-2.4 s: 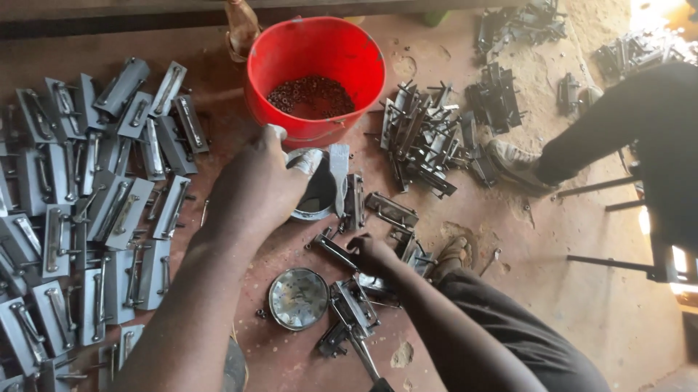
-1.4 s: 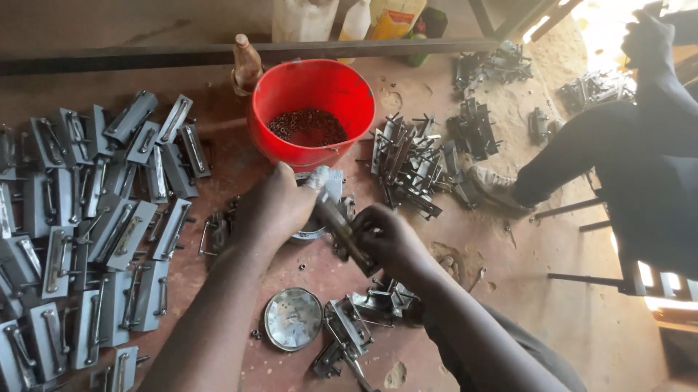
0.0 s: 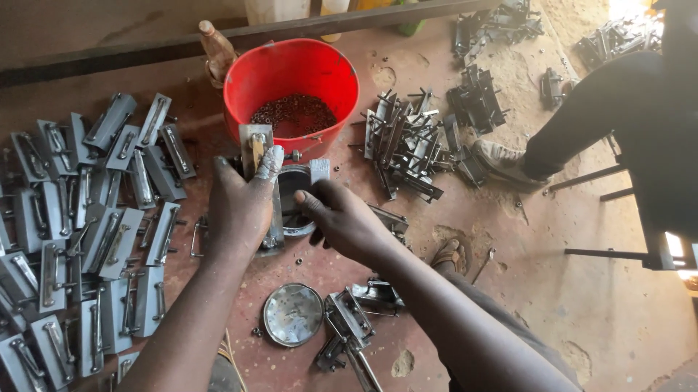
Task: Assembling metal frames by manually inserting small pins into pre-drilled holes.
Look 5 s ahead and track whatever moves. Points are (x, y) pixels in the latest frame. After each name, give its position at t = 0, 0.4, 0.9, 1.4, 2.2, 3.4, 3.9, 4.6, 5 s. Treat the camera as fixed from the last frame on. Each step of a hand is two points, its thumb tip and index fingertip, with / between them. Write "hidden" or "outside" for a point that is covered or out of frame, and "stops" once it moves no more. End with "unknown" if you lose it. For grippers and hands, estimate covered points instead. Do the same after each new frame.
metal plate with handle and pins: (263, 187) (254, 186) (258, 186) (261, 185) (279, 195) (282, 193) (282, 192) (278, 189) (285, 202)
left hand: (277, 149)/(241, 152) (268, 146)/(231, 150) (268, 146)/(233, 151) (274, 145)/(241, 152) (300, 159)/(263, 155) (305, 169)/(268, 157) (302, 165)/(268, 153) (301, 163)/(264, 148) (305, 156)/(295, 170)
right hand: (292, 200)/(300, 200) (295, 203)/(298, 201) (296, 198)/(301, 205) (298, 194)/(300, 202) (319, 181)/(313, 163) (323, 170)/(319, 177) (326, 164)/(318, 166) (327, 167)/(320, 161) (331, 162)/(322, 162)

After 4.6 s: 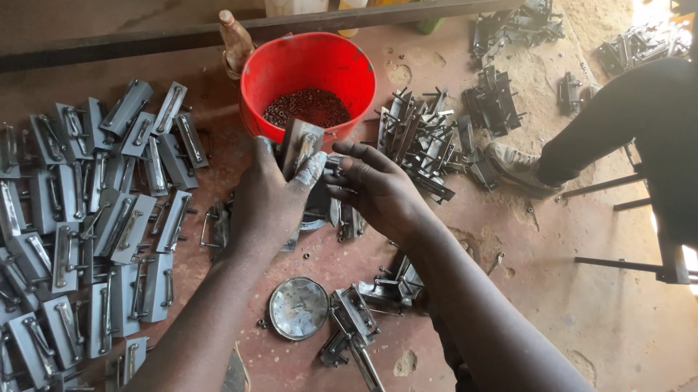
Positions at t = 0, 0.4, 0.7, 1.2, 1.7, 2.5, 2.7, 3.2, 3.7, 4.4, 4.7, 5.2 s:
metal plate with handle and pins: (294, 183) (301, 196) (301, 198) (300, 199) (300, 198) (304, 197) (301, 197) (301, 197) (299, 196) (300, 198) (298, 197) (295, 193)
left hand: (320, 157)/(283, 141) (325, 150)/(312, 165) (321, 148)/(321, 176) (312, 152)/(314, 196) (314, 142)/(312, 195) (318, 141)/(314, 192) (315, 143)/(313, 191) (320, 143)/(316, 195) (315, 142)/(311, 189) (317, 149)/(314, 192) (318, 147)/(312, 194) (309, 142)/(309, 189)
right hand: (344, 163)/(337, 157) (348, 158)/(338, 158) (353, 148)/(342, 149) (354, 155)/(344, 155) (348, 154)/(340, 159) (353, 154)/(344, 158) (354, 150)/(343, 147) (349, 159)/(344, 152) (352, 154)/(345, 148) (350, 161)/(350, 165) (350, 153)/(346, 166) (345, 158)/(343, 149)

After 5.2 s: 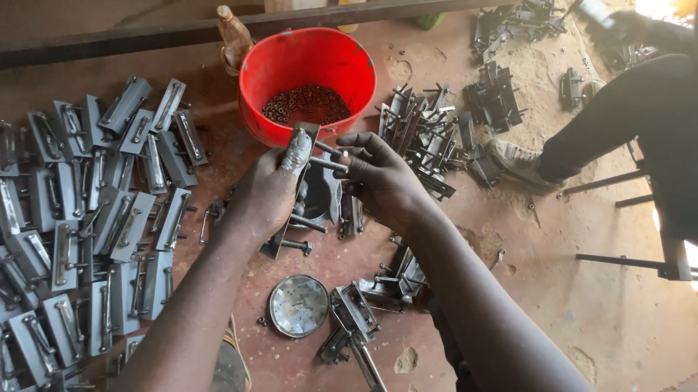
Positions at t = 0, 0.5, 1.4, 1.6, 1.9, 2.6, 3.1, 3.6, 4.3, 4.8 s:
metal plate with handle and pins: (293, 191) (298, 192) (250, 162) (259, 161) (263, 164) (259, 163) (261, 164) (253, 158) (259, 162) (230, 154)
left hand: (308, 139)/(308, 186) (313, 139)/(311, 187) (229, 101)/(257, 133) (238, 104)/(266, 139) (243, 109)/(262, 135) (240, 102)/(268, 131) (241, 107)/(267, 137) (235, 100)/(259, 123) (238, 106)/(266, 133) (194, 94)/(240, 133)
right hand: (344, 154)/(342, 146) (348, 150)/(340, 156) (302, 188)/(297, 207) (301, 206)/(296, 195) (300, 208)/(301, 203) (303, 201)/(292, 196) (305, 206)/(298, 200) (308, 197)/(299, 207) (304, 206)/(295, 201) (330, 207)/(319, 210)

